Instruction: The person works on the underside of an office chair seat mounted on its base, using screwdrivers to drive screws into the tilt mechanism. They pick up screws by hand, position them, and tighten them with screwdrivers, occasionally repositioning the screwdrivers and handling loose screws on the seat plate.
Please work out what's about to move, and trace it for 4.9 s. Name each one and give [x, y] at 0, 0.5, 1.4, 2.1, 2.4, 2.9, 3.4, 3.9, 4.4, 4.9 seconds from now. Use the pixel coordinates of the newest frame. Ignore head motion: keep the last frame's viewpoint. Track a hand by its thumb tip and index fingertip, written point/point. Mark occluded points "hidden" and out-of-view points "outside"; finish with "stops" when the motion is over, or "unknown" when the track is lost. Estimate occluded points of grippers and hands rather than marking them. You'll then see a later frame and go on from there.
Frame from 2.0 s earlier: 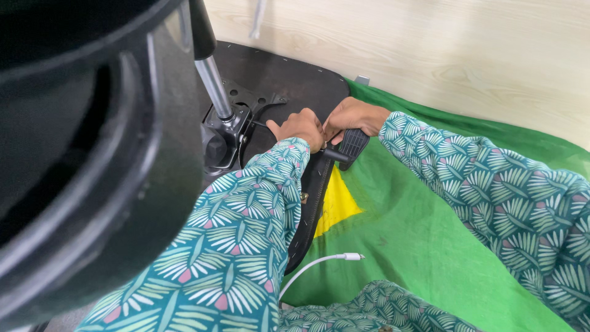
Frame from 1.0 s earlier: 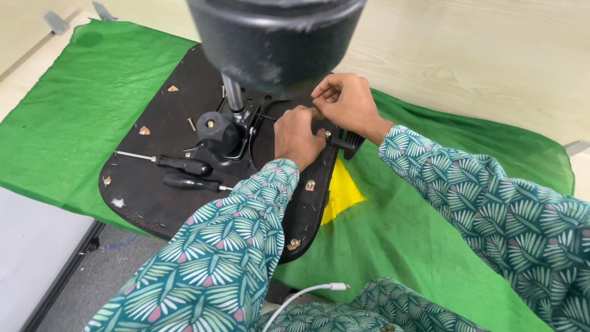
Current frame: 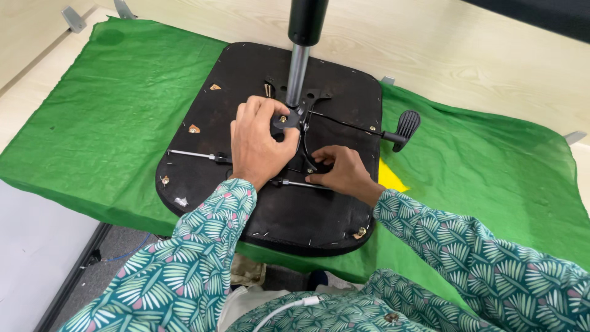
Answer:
long black-handled screwdriver: [284, 183] [284, 183] [284, 183] [284, 183] [285, 181] [324, 140] [355, 120] stops
left hand: [288, 129]/[284, 115] [293, 159]/[281, 115] [301, 159]/[266, 127] [276, 156]/[260, 138] [254, 143]/[254, 126] [221, 137]/[228, 127] [234, 146]/[235, 132] [313, 179]/[308, 164] [318, 174]/[315, 170] [316, 176]/[315, 170]
right hand: [310, 180]/[316, 158] [311, 170]/[314, 159] [311, 162]/[316, 158] [311, 155]/[309, 153] [273, 188]/[272, 169] [316, 144]/[323, 129] [348, 114]/[349, 107] [355, 96]/[359, 118] [353, 97]/[353, 108] [347, 97]/[354, 123]

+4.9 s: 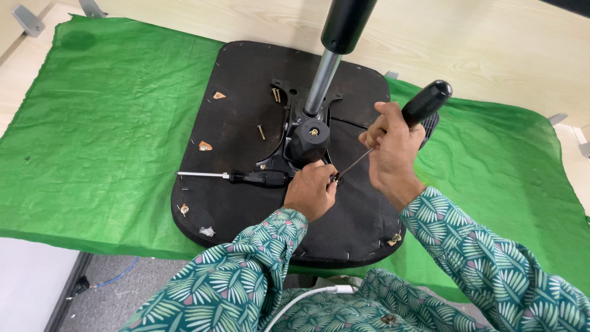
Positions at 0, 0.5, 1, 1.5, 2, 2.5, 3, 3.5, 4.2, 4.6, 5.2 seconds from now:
long black-handled screwdriver: [391, 131] [387, 135] [360, 154] [353, 157] [377, 136] [392, 130] [389, 136] [388, 128] [362, 169] stops
brass screw: [336, 179] [336, 177] [333, 172] [331, 167] [334, 172] [338, 178] stops
left hand: [336, 184]/[334, 177] [338, 182]/[331, 180] [326, 170]/[312, 164] [324, 153]/[303, 111] [324, 167]/[309, 157] [337, 188]/[329, 181] [337, 184]/[333, 180] [335, 186]/[332, 169] [332, 183]/[328, 169] [327, 184]/[329, 172] [327, 182]/[327, 173]
right hand: [380, 104]/[389, 132] [377, 104]/[383, 126] [342, 160]/[343, 163] [333, 169]/[337, 163] [353, 118]/[365, 129] [389, 92]/[401, 127] [382, 100]/[393, 132] [370, 96]/[377, 125] [342, 178]/[352, 176] [344, 179]/[345, 176] [344, 179]/[343, 177]

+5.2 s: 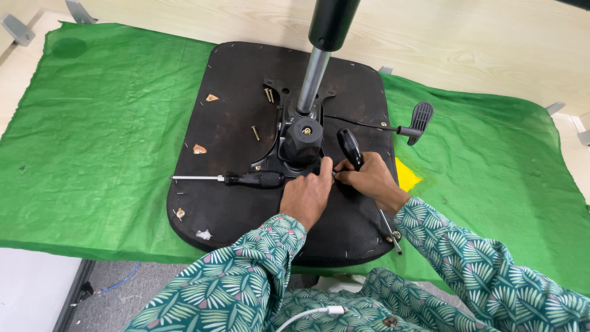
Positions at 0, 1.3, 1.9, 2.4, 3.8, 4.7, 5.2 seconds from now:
long black-handled screwdriver: [361, 168] [389, 126] [382, 135] [369, 118] [368, 123] [367, 130] [367, 130]
left hand: [322, 179]/[322, 170] [318, 192]/[313, 179] [335, 182]/[331, 176] [333, 182]/[328, 176] [335, 178]/[328, 177] stops
right hand: [339, 176]/[338, 174] [381, 95]/[393, 118] [376, 108]/[384, 129] [360, 126]/[354, 115] [357, 131]/[354, 117] [349, 129]/[359, 126] [354, 132]/[357, 123]

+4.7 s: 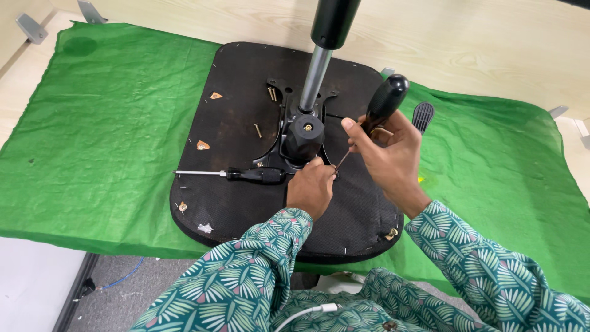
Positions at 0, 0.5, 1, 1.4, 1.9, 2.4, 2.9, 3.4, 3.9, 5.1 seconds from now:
long black-handled screwdriver: [368, 126] [368, 126] [352, 164] [326, 197] [320, 193] stops
brass screw: [336, 170] [335, 169] [321, 183] hidden hidden hidden hidden hidden hidden hidden
brass screw: [274, 94] [274, 94] [274, 94] [274, 94] [274, 94] [274, 94] [274, 94] [273, 105] [280, 125] [411, 118]
left hand: [334, 174]/[334, 174] [333, 174]/[333, 174] [324, 185]/[323, 178] [280, 210]/[292, 200] [269, 209]/[266, 196] [266, 124]/[265, 125] [274, 103]/[273, 76] [264, 107]/[270, 105] [272, 128]/[271, 126] [408, 113]/[396, 112]
right hand: [349, 125]/[360, 122] [354, 128]/[357, 119] [339, 176]/[333, 165] [320, 211]/[313, 193] [309, 203]/[309, 180] [314, 144]/[318, 155] [325, 121]/[326, 141] [323, 124]/[323, 143] [328, 135]/[329, 150] [402, 123]/[392, 120]

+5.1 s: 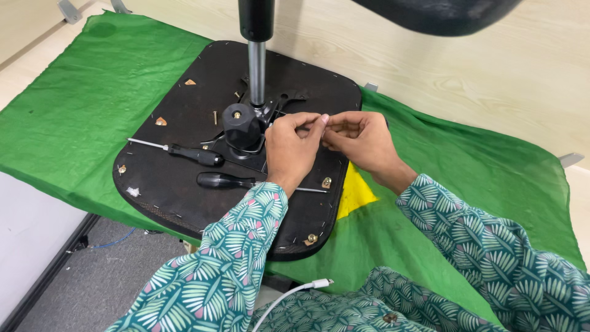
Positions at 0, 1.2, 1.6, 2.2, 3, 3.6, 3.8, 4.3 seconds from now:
brass screw: [325, 124] hidden hidden [316, 94] [312, 95] stops
left hand: [324, 119]/[320, 119] [317, 109]/[312, 97] [316, 120]/[310, 105] [319, 118]/[309, 95] [315, 119]/[307, 104] [310, 117]/[302, 103] [307, 112]/[302, 100] [303, 110]/[297, 97]
right hand: [325, 130]/[321, 127] [318, 101]/[317, 93] [315, 97]/[312, 87] [314, 95]/[310, 97] stops

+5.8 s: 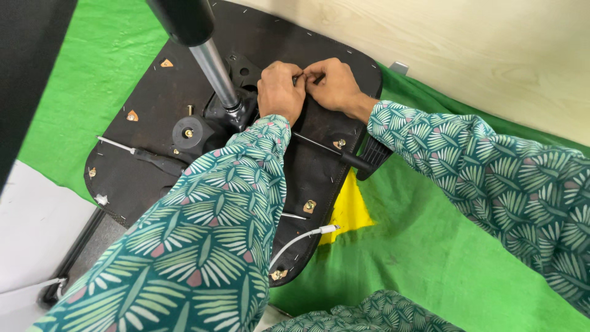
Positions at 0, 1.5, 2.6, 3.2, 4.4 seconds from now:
left hand: [302, 77]/[299, 72] [302, 79]/[293, 72] [300, 80]/[293, 67] [299, 81]/[295, 65] [312, 110]/[309, 88]
right hand: [307, 85]/[302, 78] [308, 87]/[302, 81] [308, 88]/[300, 82] [308, 89]/[301, 83] [329, 126]/[327, 119]

